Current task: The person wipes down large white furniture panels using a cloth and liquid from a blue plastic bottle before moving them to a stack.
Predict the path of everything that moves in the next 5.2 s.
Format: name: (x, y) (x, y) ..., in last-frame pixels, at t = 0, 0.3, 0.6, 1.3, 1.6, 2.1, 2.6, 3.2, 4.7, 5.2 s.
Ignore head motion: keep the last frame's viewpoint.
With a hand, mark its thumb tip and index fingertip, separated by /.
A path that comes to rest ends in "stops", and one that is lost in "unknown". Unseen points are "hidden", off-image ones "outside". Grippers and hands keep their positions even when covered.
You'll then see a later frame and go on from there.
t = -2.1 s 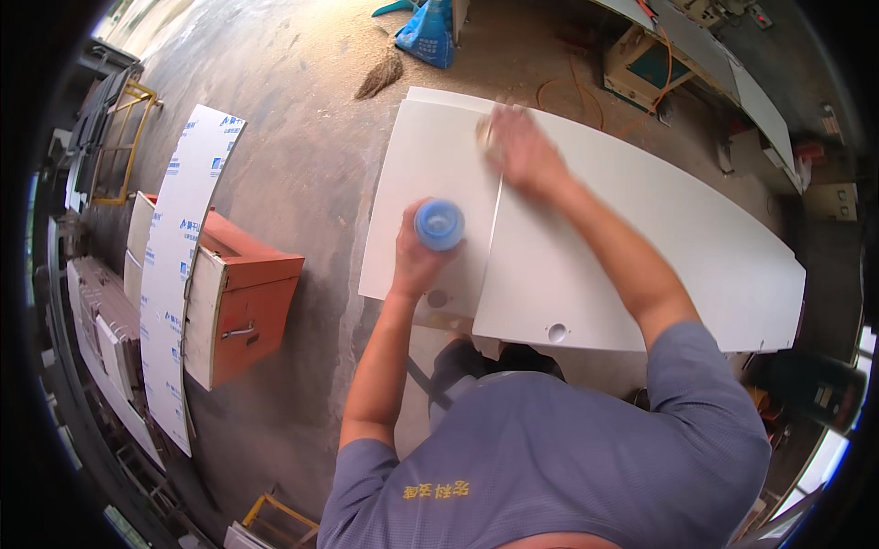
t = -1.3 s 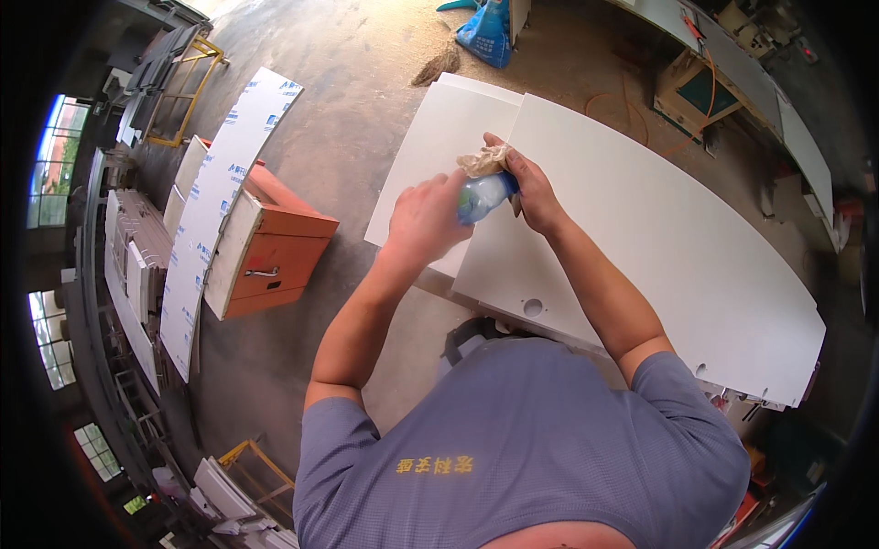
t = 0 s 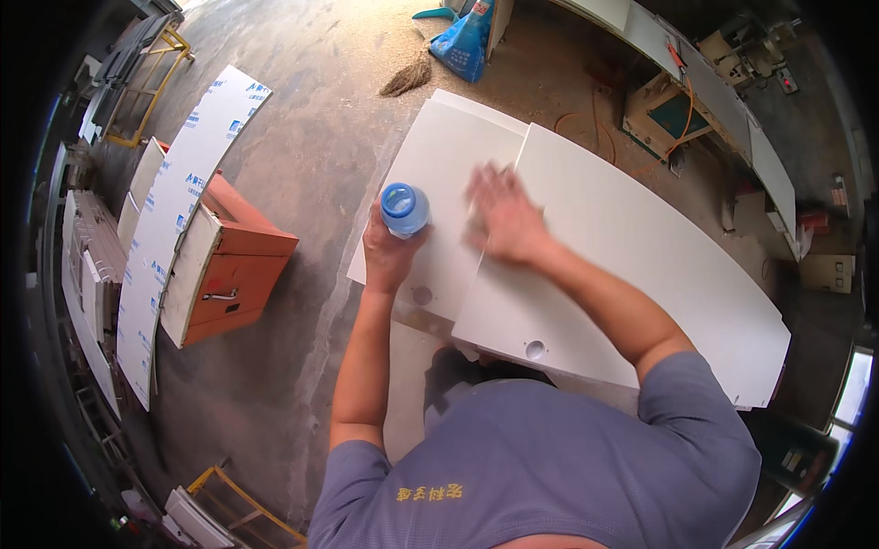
blue plastic bottle: (404, 211) (400, 209) (401, 207) (410, 189) (412, 196) (422, 188) (423, 193) (430, 216) stops
stained beige cloth: (481, 217) (475, 225) (498, 158) (492, 204) (453, 286) (501, 304) (541, 327) (515, 194) (731, 255) (683, 298)
left hand: (427, 225)/(403, 197) (423, 226)/(408, 199) (426, 228)/(411, 196) (436, 218)/(405, 190) (437, 220)/(404, 193) (442, 221)/(412, 192) (440, 223)/(415, 191) (426, 246)/(388, 203) (556, 325)/(549, 292) (555, 318)/(549, 284)
right hand: (474, 192)/(494, 138) (466, 218)/(485, 158) (483, 171)/(509, 121) (464, 239)/(488, 187) (447, 312)/(459, 254) (494, 325)/(521, 284) (548, 351)/(577, 323) (503, 223)/(531, 180) (729, 252)/(742, 249) (673, 325)/(687, 300)

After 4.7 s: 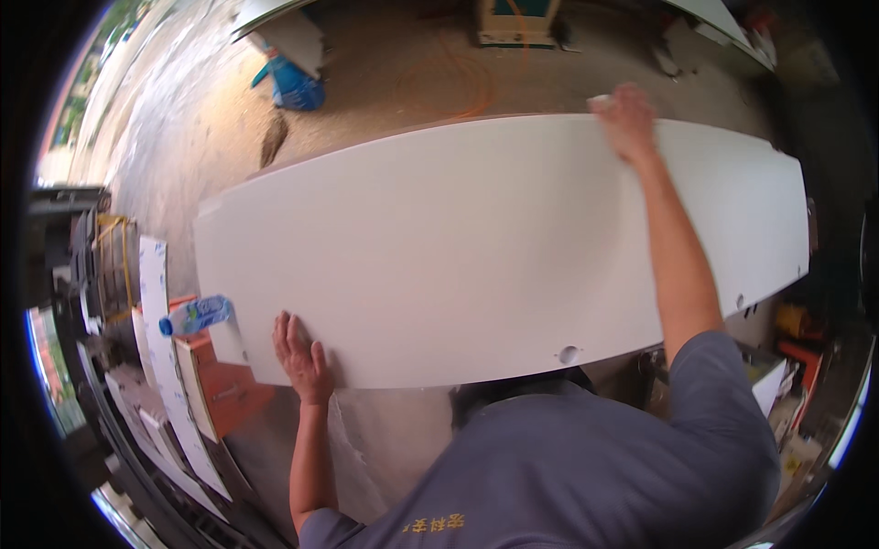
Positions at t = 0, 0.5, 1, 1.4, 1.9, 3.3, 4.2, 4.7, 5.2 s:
stained beige cloth: (604, 106) (497, 224) (427, 346) (744, 270) (800, 261) (790, 264) (800, 255) (793, 159) (767, 148)
left hand: (316, 340)/(293, 315) (303, 337)/(277, 313) (302, 320)/(277, 296) (448, 240)/(416, 201) (716, 156)/(713, 125) (717, 155)/(712, 127) (716, 158)/(708, 128) (733, 168)/(721, 133) (728, 171)/(722, 136)
right hand: (592, 104)/(622, 88) (503, 267)/(509, 222) (434, 380)/(422, 335) (722, 281)/(741, 264) (783, 261)/(795, 257) (781, 273)/(788, 261) (797, 256)/(806, 257) (797, 161)/(802, 167) (774, 158)/(778, 150)

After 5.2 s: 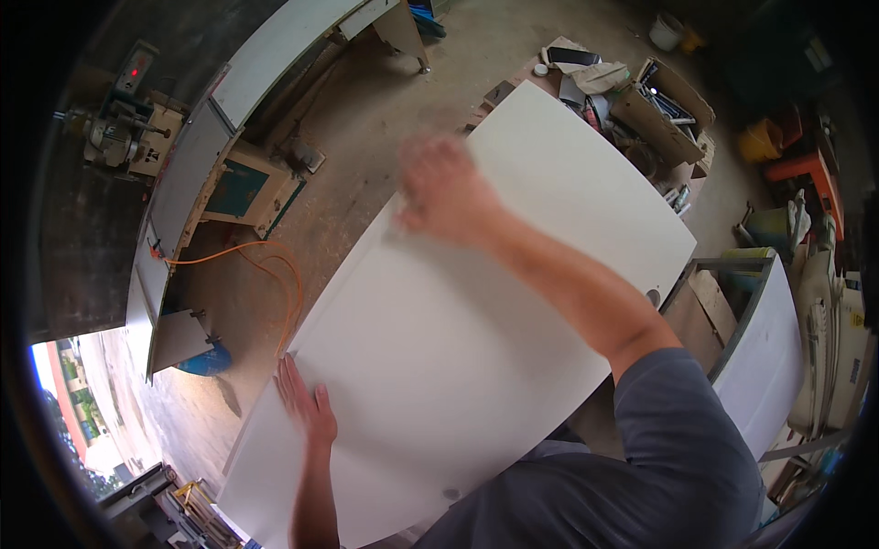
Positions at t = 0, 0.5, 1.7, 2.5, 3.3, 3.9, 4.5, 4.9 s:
stained beige cloth: (412, 172) (515, 77) (432, 190) (286, 303) (487, 144) (387, 475) (426, 491) outside
large white panel with blue-printed back: (453, 350) (453, 350) (453, 350) (453, 350) (453, 350) (453, 350) (315, 375) (401, 426)
left hand: (323, 383)/(288, 356) (322, 382)/(290, 354) (346, 507)/(319, 495) (317, 498)/(293, 485) (326, 498)/(297, 488) (397, 518)/(350, 501) (408, 537)/(394, 530) outside
right hand: (438, 163)/(446, 126) (473, 110)/(492, 78) (406, 216)/(435, 168) (306, 351)/(292, 301) (478, 170)/(479, 130) (447, 493)/(398, 482) (490, 495)/(438, 500) outside

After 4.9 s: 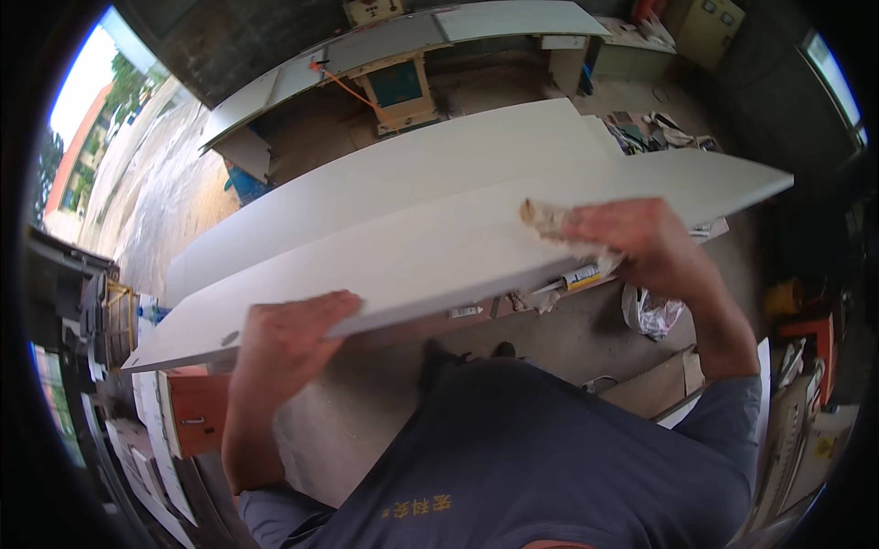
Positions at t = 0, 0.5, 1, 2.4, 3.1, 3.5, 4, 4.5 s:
stained beige cloth: (556, 224) (622, 326) (608, 301) (224, 358) (189, 324) (184, 317) (203, 304) (218, 305)
large white panel with blue-printed back: (460, 240) (430, 121) (479, 220) (295, 251) stops
left hand: (332, 332)/(352, 299) (319, 45)/(306, 57) (395, 130)/(379, 133) (207, 374)/(209, 365) (178, 322)/(186, 316) (163, 308)/(173, 304) (189, 305)/(196, 297) (197, 292)/(200, 276)
right hand: (609, 260)/(579, 225) (640, 337)/(637, 322) (597, 311)/(613, 293) (211, 331)/(212, 338) (184, 305)/(186, 299) (189, 298)/(187, 293) (202, 281)/(204, 279) (230, 307)/(231, 289)

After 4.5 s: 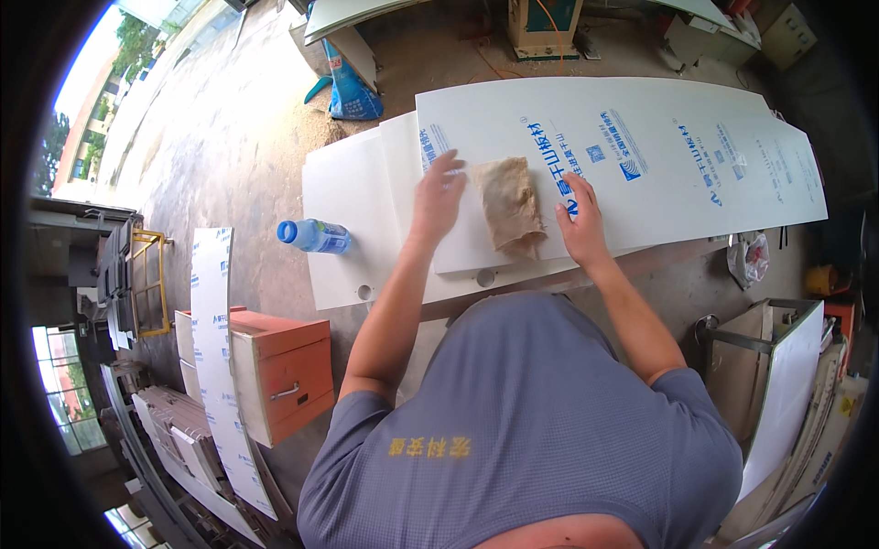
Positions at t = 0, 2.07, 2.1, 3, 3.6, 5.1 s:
blue plastic bottle: (316, 236) (324, 236) (324, 233) (317, 203) stops
stained beige cloth: (510, 205) (295, 223) (294, 217) (284, 182) (418, 136) (447, 121)
left hand: (472, 179)/(462, 156) (352, 262)/(311, 248) (351, 266)/(312, 253) (354, 286)/(327, 269) (405, 289)/(403, 274) (429, 245)/(431, 252)
right hand: (555, 208)/(561, 181) (286, 230)/(299, 223) (283, 224)/(296, 217) (278, 186)/(287, 174) (433, 173)/(415, 136) (441, 128)/(442, 97)

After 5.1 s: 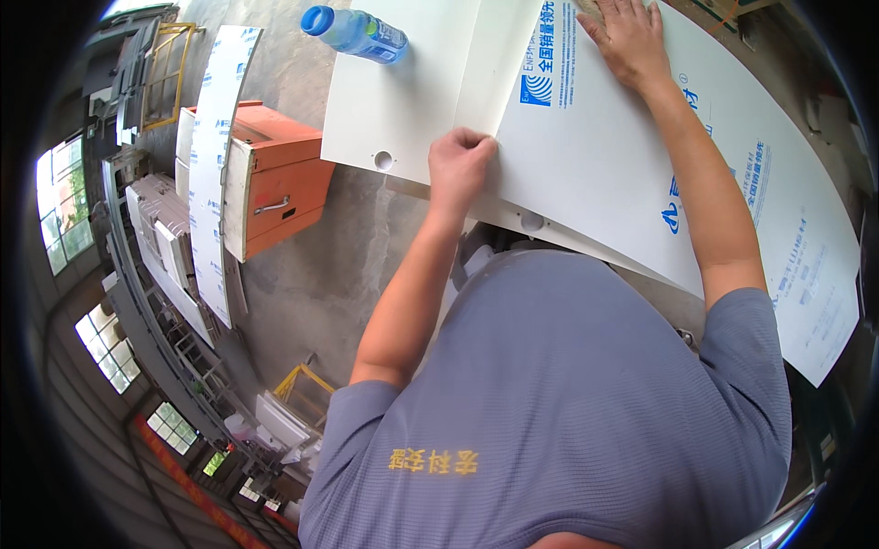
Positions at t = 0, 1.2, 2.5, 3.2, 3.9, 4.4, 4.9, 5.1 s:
stained beige cloth: (591, 11) (482, 92) (722, 50) (822, 203) (654, 228) (689, 263) (663, 242) (761, 305)
left hand: (489, 146)/(487, 154) (416, 200)/(418, 201) (538, 170)/(533, 117) (542, 182)/(528, 129) (468, 130)/(491, 98) (458, 125)/(494, 99) (592, 195)/(611, 152) (684, 285)/(715, 260)
right hand: (580, 16)/outside (483, 143)/(468, 87) (714, 55)/(743, 43) (809, 196)/(827, 202) (611, 253)/(661, 228) (641, 282)/(686, 256) (611, 282)/(662, 243) (733, 322)/(769, 313)

